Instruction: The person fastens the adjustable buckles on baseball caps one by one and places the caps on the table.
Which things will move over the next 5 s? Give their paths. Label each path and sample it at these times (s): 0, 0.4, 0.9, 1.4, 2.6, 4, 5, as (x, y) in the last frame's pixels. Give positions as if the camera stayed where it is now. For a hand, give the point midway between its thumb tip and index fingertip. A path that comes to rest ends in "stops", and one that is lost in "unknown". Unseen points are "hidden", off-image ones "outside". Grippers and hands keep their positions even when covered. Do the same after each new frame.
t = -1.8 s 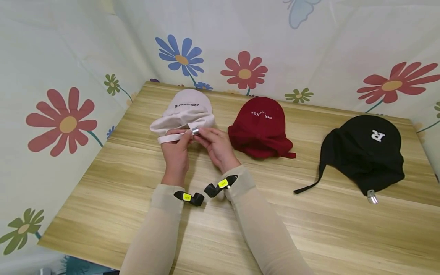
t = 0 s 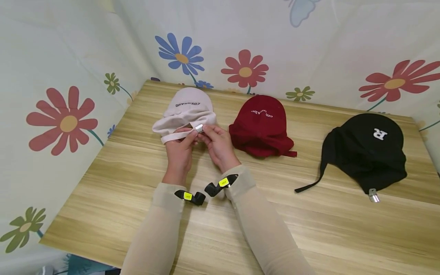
right hand: (199, 127) (199, 128) (199, 128) (199, 128) (200, 128) (198, 128) (192, 132)

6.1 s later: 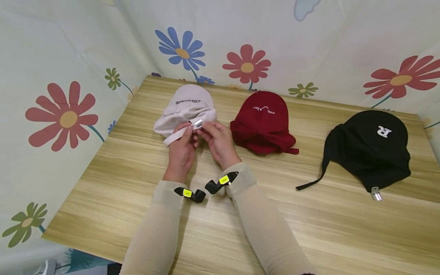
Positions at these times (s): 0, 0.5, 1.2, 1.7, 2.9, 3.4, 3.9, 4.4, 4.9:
white baseball cap: (187, 110) (188, 110) (187, 109) (187, 110) (187, 110) (186, 110) (186, 110) (187, 114) (204, 78)
left hand: (187, 126) (190, 126) (189, 126) (189, 127) (190, 127) (190, 127) (191, 128) (193, 127) (206, 77)
right hand: (199, 124) (201, 124) (200, 126) (199, 127) (198, 126) (198, 128) (199, 128) (204, 129) (220, 82)

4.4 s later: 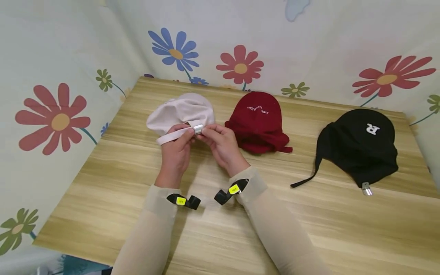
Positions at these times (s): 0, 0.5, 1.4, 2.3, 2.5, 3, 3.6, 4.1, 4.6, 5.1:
white baseball cap: (181, 115) (198, 78) (254, 115) (259, 137) (257, 136) (260, 140) (265, 115) (261, 134) (261, 138) (259, 134)
left hand: (188, 128) (201, 77) (269, 132) (232, 167) (237, 159) (219, 131) (228, 97) (228, 120) (230, 147) (237, 152)
right hand: (199, 129) (214, 82) (281, 139) (286, 171) (284, 173) (289, 150) (293, 117) (287, 139) (290, 149) (277, 162)

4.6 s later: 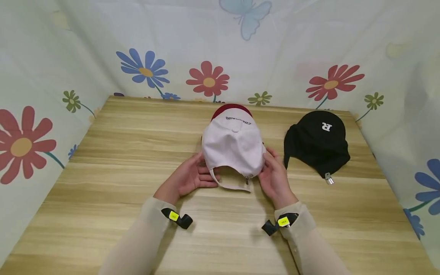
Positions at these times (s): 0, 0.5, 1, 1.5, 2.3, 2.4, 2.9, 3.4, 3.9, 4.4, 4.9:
white baseball cap: (233, 143) (230, 140) (233, 137) (232, 135) (232, 133) (232, 133) (231, 132) stops
left hand: (205, 154) (212, 158) (227, 163) (232, 162) (232, 154) (232, 153) (230, 154) stops
right hand: (259, 151) (248, 164) (248, 161) (242, 160) (238, 160) (239, 159) (238, 156) (235, 158) (236, 154) (235, 154) (236, 150)

